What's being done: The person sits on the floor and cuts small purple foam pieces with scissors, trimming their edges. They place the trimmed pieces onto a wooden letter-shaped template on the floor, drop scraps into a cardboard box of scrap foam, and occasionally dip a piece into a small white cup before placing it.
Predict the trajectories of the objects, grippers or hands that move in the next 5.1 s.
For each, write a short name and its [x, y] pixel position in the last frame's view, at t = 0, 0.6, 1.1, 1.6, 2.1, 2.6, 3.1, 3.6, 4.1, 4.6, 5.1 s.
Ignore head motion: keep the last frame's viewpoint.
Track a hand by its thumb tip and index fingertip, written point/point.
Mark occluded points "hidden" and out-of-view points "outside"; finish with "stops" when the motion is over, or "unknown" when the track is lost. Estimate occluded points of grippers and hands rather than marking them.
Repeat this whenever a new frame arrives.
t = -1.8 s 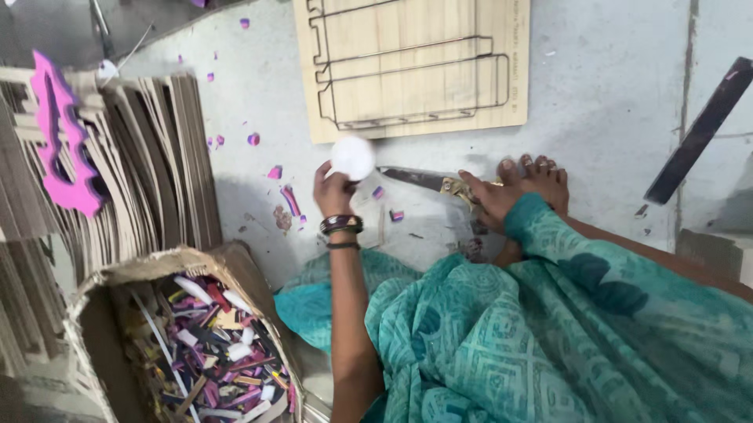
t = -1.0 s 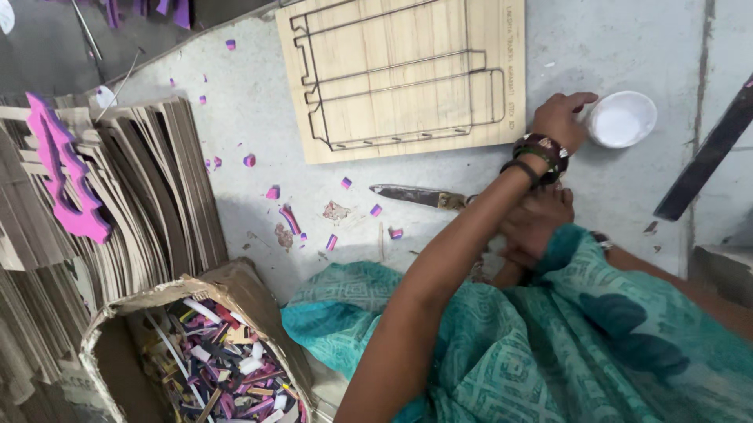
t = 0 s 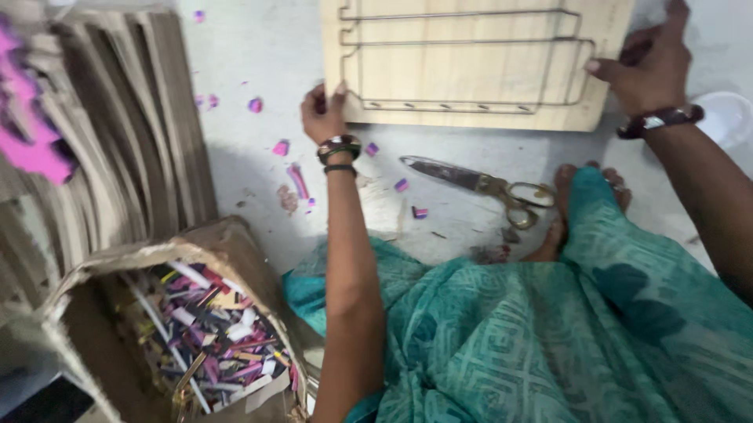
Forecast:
wooden template board: [468, 54] [472, 55] [448, 69] [453, 49] stops
large brass-handled scissors: [485, 184] [485, 184] [485, 184] [485, 184] [480, 185] [487, 191] [498, 196] [504, 210] [504, 197] [509, 187] [512, 176]
left hand: [341, 81]/[325, 81] [340, 74]/[327, 81] [307, 46]/[294, 35] [259, 56]/[260, 55] [362, 170]/[369, 181] [453, 193]/[442, 178] [474, 204]/[478, 197] [502, 248]/[509, 240] [412, 165]/[413, 167] outside outside
right hand: [590, 63]/outside [590, 59]/[616, 50] [554, 136]/[613, 87] [533, 186]/[555, 135] [524, 197]/[508, 158] [546, 185]/[528, 139] [547, 187]/[541, 131] [536, 201]/[525, 145] [535, 195]/[519, 155] [512, 198]/[546, 169] [513, 219]/[519, 189]

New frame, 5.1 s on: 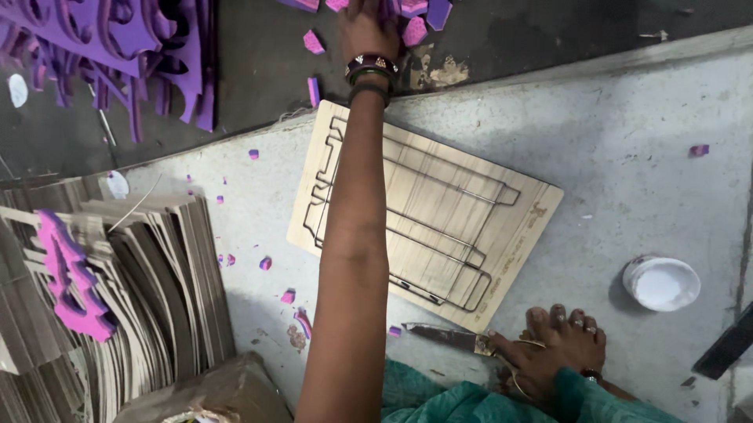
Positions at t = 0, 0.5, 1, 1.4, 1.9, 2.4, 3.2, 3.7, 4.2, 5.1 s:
large brass-handled scissors: [482, 344] [482, 343] [482, 337] [477, 325] [456, 298] [451, 303] [439, 306] [439, 303] [442, 301] [445, 308]
small pink and purple foam piece: hidden [408, 33] [436, 44] [336, 240] [374, 267] [407, 272] [417, 275] [415, 275] [421, 276] [428, 282]
left hand: [391, 9]/outside [402, 47]/[401, 10] [445, 43]/[438, 21] [337, 243]/[328, 230] [377, 278]/[365, 264] [415, 290]/[397, 271] [420, 286]/[406, 270] [420, 289]/[406, 271] [428, 290]/[415, 271] [429, 293]/[424, 283]
right hand: [498, 367]/[505, 329] [514, 368]/[491, 336] [494, 336]/[531, 302] [492, 323]/[534, 286] [488, 337]/[471, 264] [473, 341]/[465, 267] [454, 338]/[447, 271] [460, 325]/[447, 273] [459, 325]/[450, 272] [453, 338]/[448, 274]

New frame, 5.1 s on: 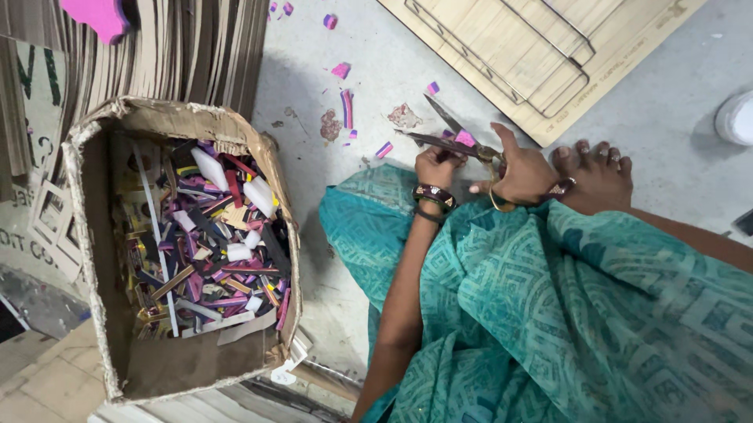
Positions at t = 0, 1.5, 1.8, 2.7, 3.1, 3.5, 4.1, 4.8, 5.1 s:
left hand: [461, 151]/[462, 138] [454, 141]/[452, 129] [450, 138]/[446, 123] [456, 141]/[454, 130] [456, 142]/[454, 127] [462, 140]/[461, 133] [444, 137]/[454, 116] [463, 140]/[475, 112] [455, 134]/[463, 111]
right hand: [477, 192]/[497, 126] [486, 198]/[505, 128] [485, 198]/[505, 129] [482, 195]/[505, 127] [486, 197]/[508, 127] [481, 193]/[508, 126] [494, 193]/[500, 141] [501, 184]/[497, 146] [499, 185]/[496, 152]

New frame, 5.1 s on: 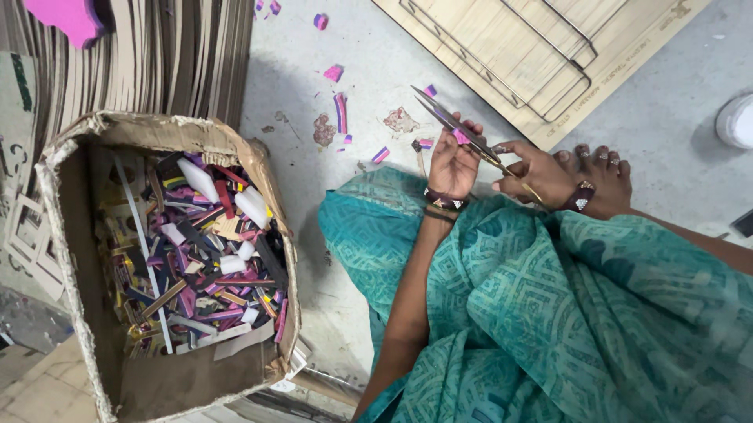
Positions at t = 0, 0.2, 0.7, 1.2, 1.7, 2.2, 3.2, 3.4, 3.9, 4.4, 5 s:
large brass-handled scissors: [488, 154] [490, 155] [489, 155] [487, 160] [562, 132] [688, 101] [700, 99] stops
small pink and purple foam piece: [461, 136] [463, 138] [468, 139] [461, 135] [444, 125] [444, 125] [465, 120] [473, 125] [499, 150] [508, 151] [527, 157]
left hand: [451, 136]/[458, 112] [449, 134]/[455, 111] [456, 135]/[462, 115] [434, 129]/[451, 115] [388, 142]/[410, 113] [412, 122]/[410, 121] [456, 130]/[458, 109] [460, 139]/[462, 113] [483, 159]/[490, 141] [494, 163]/[499, 143] [510, 169]/[521, 153]
right hand: [496, 187]/[492, 153] [504, 190]/[494, 159] [492, 184]/[495, 150] [495, 193]/[495, 156] [562, 173]/[567, 123] [631, 144]/[700, 114] [696, 153]/[734, 118] [727, 167]/outside [705, 170]/[718, 158] [711, 180]/[729, 173] [559, 190]/[540, 159]

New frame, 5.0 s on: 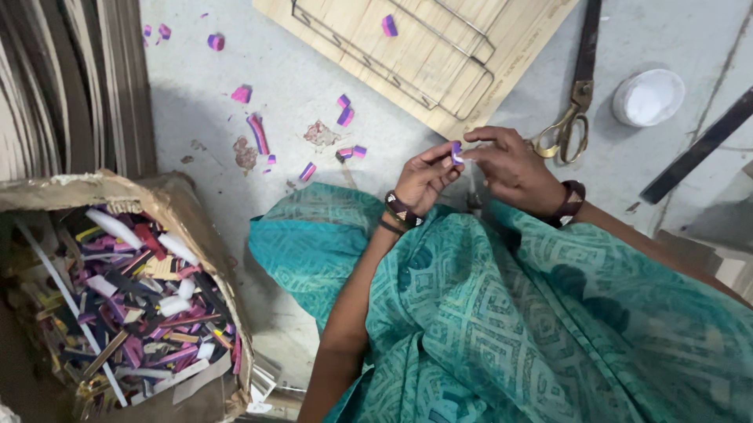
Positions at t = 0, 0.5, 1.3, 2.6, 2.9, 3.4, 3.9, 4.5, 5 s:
small pink and purple foam piece: [456, 153] [456, 154] [448, 154] [414, 103] [417, 101] [417, 95] [375, 125] [379, 134] [379, 135]
left hand: [446, 163]/[454, 145] [446, 162]/[455, 145] [437, 164]/[442, 145] [407, 113]/[405, 95] [409, 111]/[410, 95] [407, 105]/[408, 87] [368, 134]/[362, 117] [374, 143]/[367, 127] [376, 144]/[367, 127]
right hand: [489, 183]/[465, 156] [488, 177]/[459, 153] [489, 150]/[494, 128] [476, 177]/[467, 160] [474, 179]/[465, 163] [474, 180]/[464, 163] [442, 161]/[419, 115] [449, 156]/[433, 120] [450, 168]/[441, 128]

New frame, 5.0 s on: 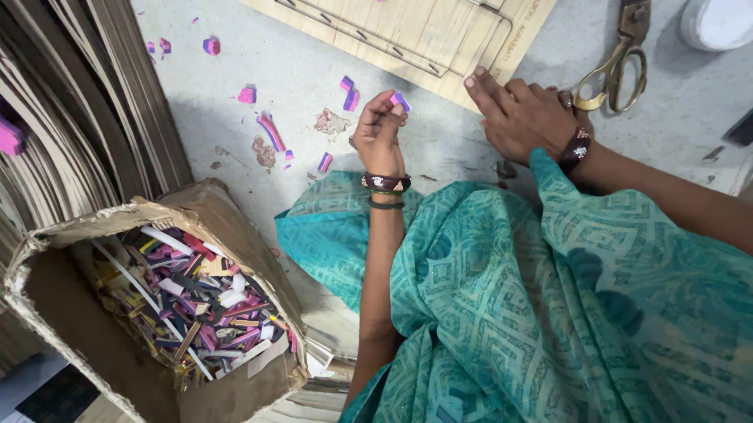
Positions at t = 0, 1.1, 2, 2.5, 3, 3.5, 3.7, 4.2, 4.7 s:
wooden template board: [412, 28] [412, 28] [422, 37] [447, 44] [417, 20] stops
small pink and purple foam piece: [400, 101] [441, 86] [439, 96] [485, 85] [518, 72] [495, 83] [492, 85] [484, 84] [480, 79]
left hand: [400, 109]/[389, 92] [441, 96]/[432, 78] [440, 105]/[430, 90] [486, 95]/[478, 75] [516, 86]/[513, 63] [495, 94]/[495, 77] [490, 95]/[490, 80] [458, 91]/[460, 79] [473, 86]/[479, 73]
right hand: [488, 125]/[471, 79] [488, 125]/[476, 78] [503, 67]/[540, 33] [566, 48]/[600, 3] [590, 105]/[640, 49] [555, 120]/[587, 66] [550, 119]/[583, 65] [546, 115]/[573, 64] [534, 114]/[560, 65]

